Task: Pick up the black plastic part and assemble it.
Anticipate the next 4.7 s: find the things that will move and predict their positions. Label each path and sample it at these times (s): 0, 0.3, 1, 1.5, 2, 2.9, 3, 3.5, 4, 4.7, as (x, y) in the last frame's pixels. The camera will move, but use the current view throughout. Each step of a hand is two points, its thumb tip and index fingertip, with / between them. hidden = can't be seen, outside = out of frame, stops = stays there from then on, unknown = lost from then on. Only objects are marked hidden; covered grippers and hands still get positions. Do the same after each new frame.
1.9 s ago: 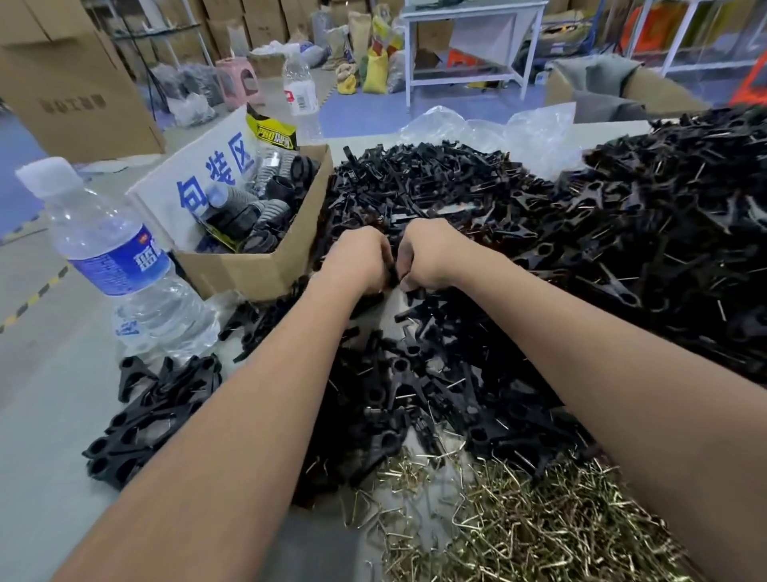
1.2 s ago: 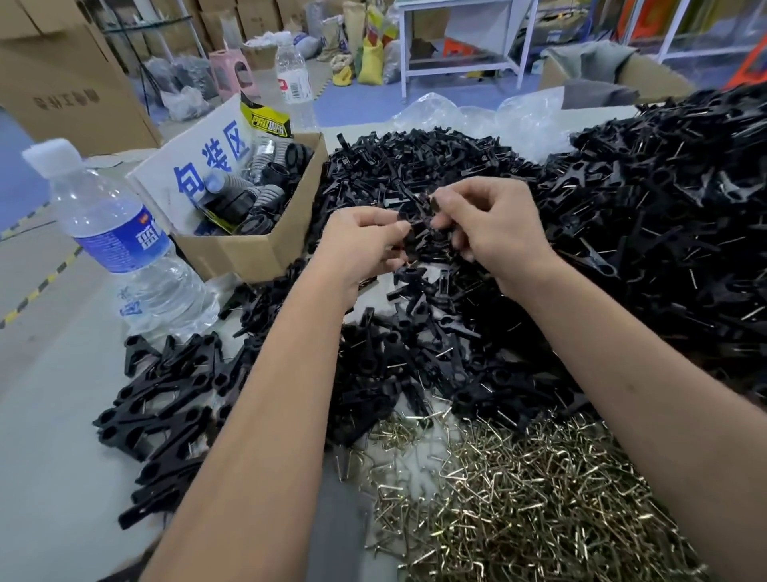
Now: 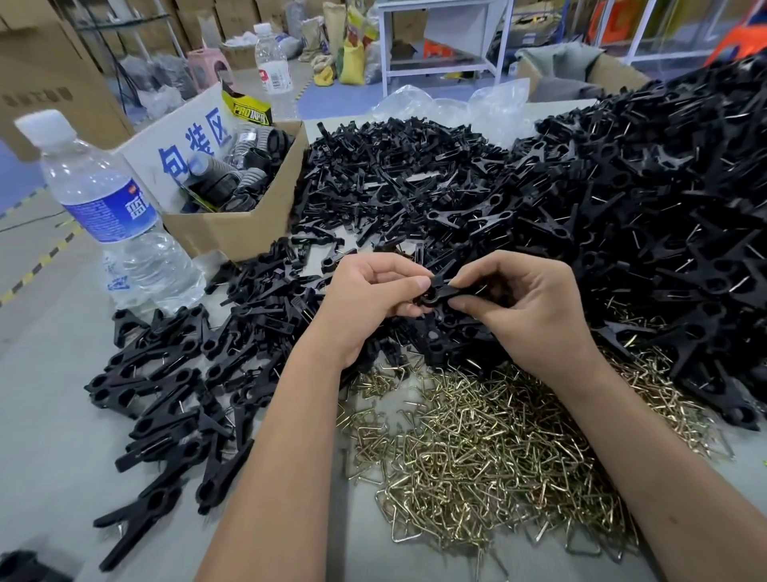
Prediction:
black plastic clamp half: (437, 296) (438, 299) (440, 280) (400, 247) (429, 277) (451, 288) (452, 288) (449, 285) (472, 303) (549, 139)
black plastic clamp half: (446, 287) (445, 289) (441, 267) (396, 234) (428, 264) (452, 273) (454, 274) (451, 266) (471, 285) (547, 129)
brass wire spring: hidden hidden hidden (395, 351) (455, 274) (464, 277) (465, 278) (461, 276) (477, 293) hidden
left hand: (424, 287)/(432, 282) (424, 287)/(433, 284) (433, 290)/(429, 262) (399, 259)/(389, 233) (425, 295)/(422, 263) (444, 300)/(442, 269) (446, 301)/(443, 268) (444, 301)/(442, 264) (459, 321)/(444, 283) (359, 229)/(346, 222)
right hand: (449, 302)/(458, 284) (450, 303)/(458, 288) (448, 291)/(473, 271) (395, 350)/(396, 340) (461, 271)/(466, 275) (469, 268)/(478, 279) (469, 269)/(480, 282) (469, 270)/(458, 274) (495, 290)/(451, 284) (530, 139)/(546, 122)

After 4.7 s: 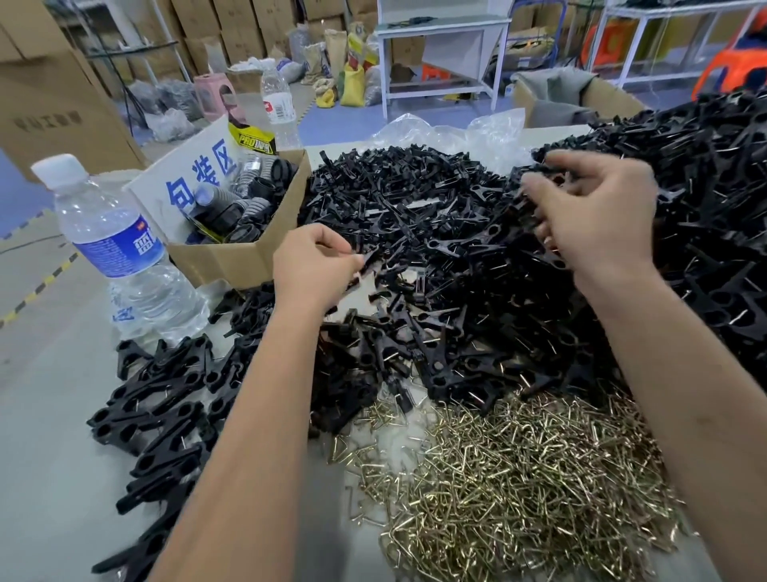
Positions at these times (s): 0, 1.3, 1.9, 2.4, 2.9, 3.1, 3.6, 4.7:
black plastic clamp half: hidden (380, 257) (425, 312) (448, 310) (446, 313) (446, 316) (445, 315) (446, 327)
black plastic clamp half: hidden (443, 255) (463, 318) (458, 305) (460, 306) (459, 307) (461, 303) (457, 319)
left hand: (362, 259)/(348, 253) (388, 249)/(384, 233) (423, 313)/(434, 291) (442, 317)/(445, 297) (442, 312)/(443, 297) (446, 314)/(447, 298) (444, 316)/(437, 302) (451, 319)/(455, 285)
right hand: (527, 175)/(542, 158) (441, 275)/(441, 251) (467, 318)/(465, 289) (459, 320)/(463, 297) (468, 314)/(468, 293) (467, 316)/(465, 297) (473, 309)/(469, 291) (463, 317)/(456, 302)

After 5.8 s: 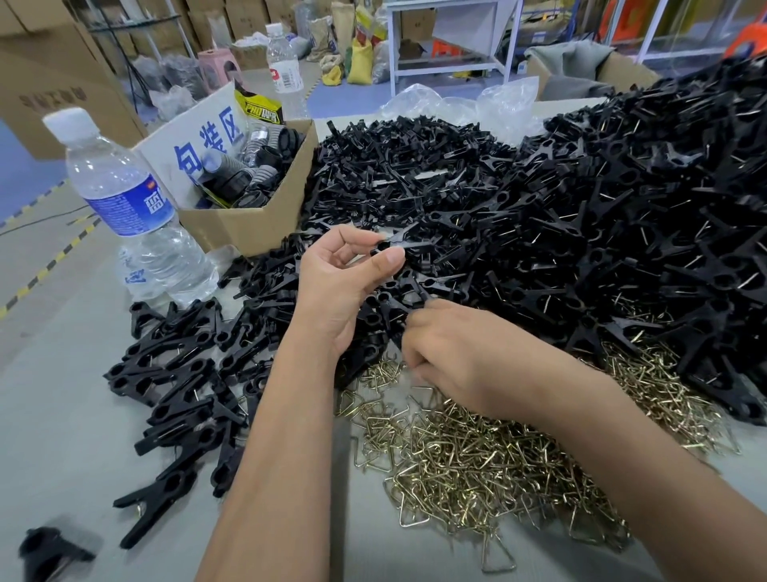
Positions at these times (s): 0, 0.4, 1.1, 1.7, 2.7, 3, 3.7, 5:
black plastic clamp half: (405, 246) (413, 262) (442, 288) (446, 286) (460, 293) (470, 288) (470, 288) hidden
black plastic clamp half: (403, 236) (412, 247) (442, 276) (448, 273) (465, 275) (469, 269) (473, 274) hidden
left hand: (404, 257)/(381, 245) (412, 272)/(389, 252) (438, 298)/(424, 273) (446, 297)/(428, 273) (451, 303)/(441, 274) (441, 298)/(436, 276) (451, 288)/(443, 265) (362, 220)/(363, 209)
right hand: (403, 363)/(417, 372) (474, 273)/(469, 277) (475, 272)/(503, 263) (467, 267)/(497, 264) (476, 280)/(447, 266) (493, 271)/(447, 257) (481, 276)/(453, 264) (407, 208)/(393, 200)

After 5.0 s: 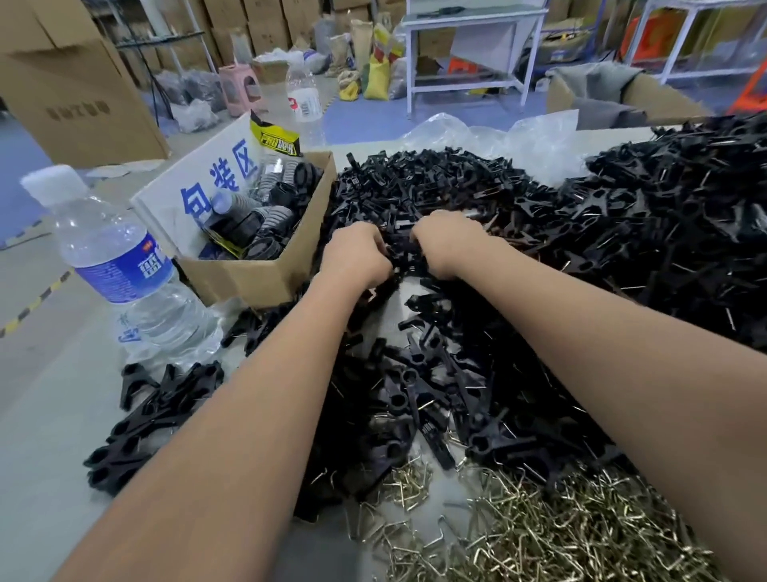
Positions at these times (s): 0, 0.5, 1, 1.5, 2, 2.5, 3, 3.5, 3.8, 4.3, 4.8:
black plastic clamp half: hidden (380, 262) (380, 253) (366, 289) (348, 256) (464, 330) (483, 355) (487, 361) (488, 370) (448, 342) (446, 335)
black plastic clamp half: hidden hidden hidden hidden hidden (503, 339) (502, 348) (502, 356) (501, 372) (448, 327) (447, 316)
left hand: (383, 268)/(384, 256) (387, 259)/(376, 261) (363, 242)/(369, 240) (357, 277)/(358, 271) (351, 255)/(339, 247) (460, 339)/(464, 309) (476, 364)/(481, 329) (479, 365)/(480, 334) (486, 381)/(490, 328) (439, 348)/(427, 328) (437, 348)/(416, 324)
right hand: (434, 257)/(418, 246) (416, 252)/(406, 238) (440, 250)/(440, 238) (397, 300)/(402, 294) (403, 255)/(396, 251) (517, 341)/(500, 325) (519, 356)/(512, 341) (513, 361)/(511, 354) (507, 371)/(505, 367) (470, 504)/(463, 478) (499, 363)/(494, 374)

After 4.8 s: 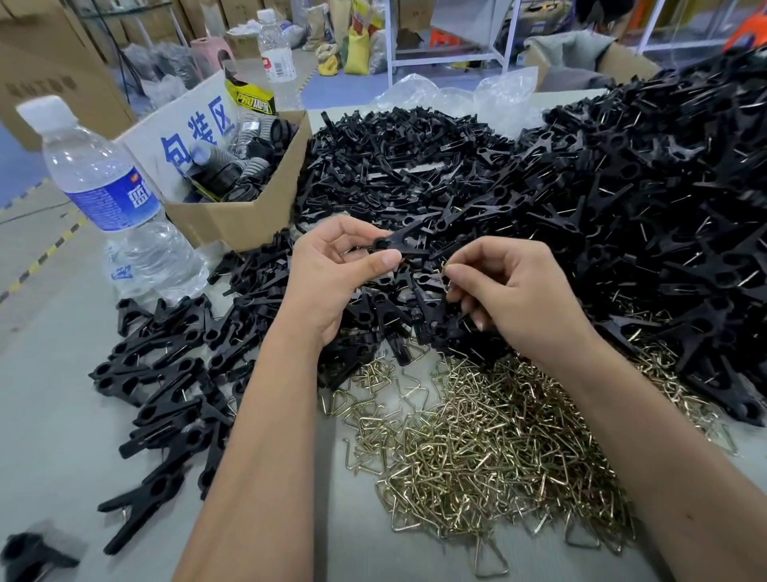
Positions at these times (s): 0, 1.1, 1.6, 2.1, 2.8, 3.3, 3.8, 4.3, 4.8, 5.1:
black plastic clamp half: (405, 250) (452, 271) (456, 274) (465, 277) (554, 132) hidden hidden hidden hidden hidden
black plastic clamp half: (405, 233) (452, 254) (457, 256) (468, 259) (550, 122) hidden hidden hidden hidden hidden
brass wire spring: (445, 275) (471, 261) (466, 263) (475, 268) hidden hidden hidden hidden hidden hidden
black plastic clamp half: hidden hidden hidden hidden hidden hidden (341, 183) (398, 250) (442, 268) (442, 283)
black plastic clamp half: hidden hidden hidden hidden hidden hidden (393, 184) (453, 250) (454, 270) (452, 275)
left hand: (397, 261)/(379, 241) (448, 280)/(437, 255) (436, 283)/(438, 253) (444, 283)/(443, 257) (369, 231)/(375, 223) (349, 213)/(360, 204) (329, 199)/(343, 192) (407, 255)/(409, 244) (440, 283)/(444, 258) (436, 268)/(443, 259)
right hand: (449, 269)/(444, 277) (478, 241)/(457, 262) (478, 260)/(444, 242) (493, 270)/(453, 247) (541, 122)/(555, 114) (387, 209)/(380, 198) (399, 192)/(396, 182) (458, 267)/(455, 246) (464, 286)/(461, 267) (464, 285)/(458, 272)

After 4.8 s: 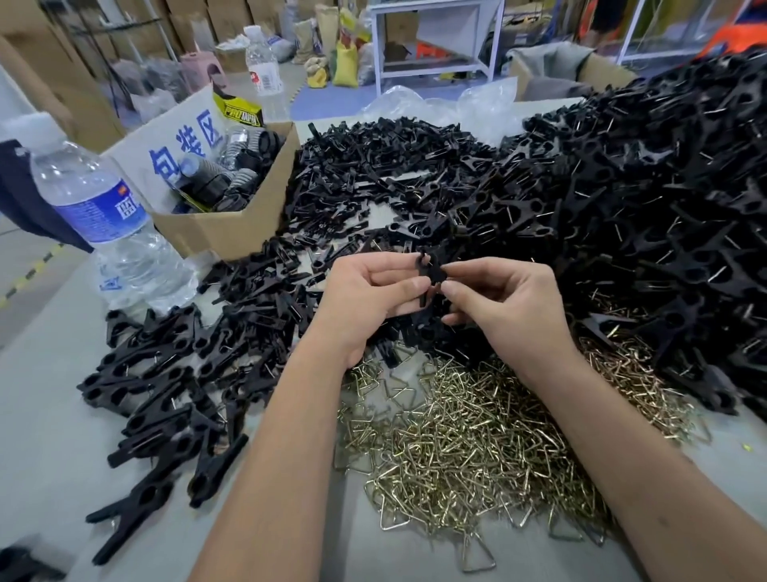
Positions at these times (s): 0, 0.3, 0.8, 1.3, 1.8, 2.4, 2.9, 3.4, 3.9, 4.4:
black plastic clamp half: (425, 271) (426, 286) (390, 255) (384, 254) (417, 286) (435, 286) (451, 281) (459, 287) (512, 170) hidden
black plastic clamp half: (437, 274) (436, 278) (387, 239) (388, 241) (417, 269) (438, 272) (451, 266) (460, 273) (516, 162) hidden
brass wire spring: hidden hidden hidden (419, 300) (447, 279) (452, 278) (460, 271) (469, 279) hidden hidden
left hand: (425, 286)/(427, 262) (420, 272)/(427, 263) (376, 249)/(378, 236) (381, 256)/(372, 242) (403, 290)/(401, 259) (424, 295)/(422, 264) (437, 292)/(427, 251) (444, 297)/(423, 269) (428, 264)/(418, 249) (341, 218)/(337, 204)
right hand: (447, 288)/(443, 270) (447, 287)/(441, 275) (424, 353)/(419, 343) (433, 295)/(426, 291) (459, 274)/(460, 275) (454, 275)/(459, 274) (472, 254)/(436, 261) (485, 270)/(453, 266) (505, 175)/(491, 177) (392, 186)/(376, 188)

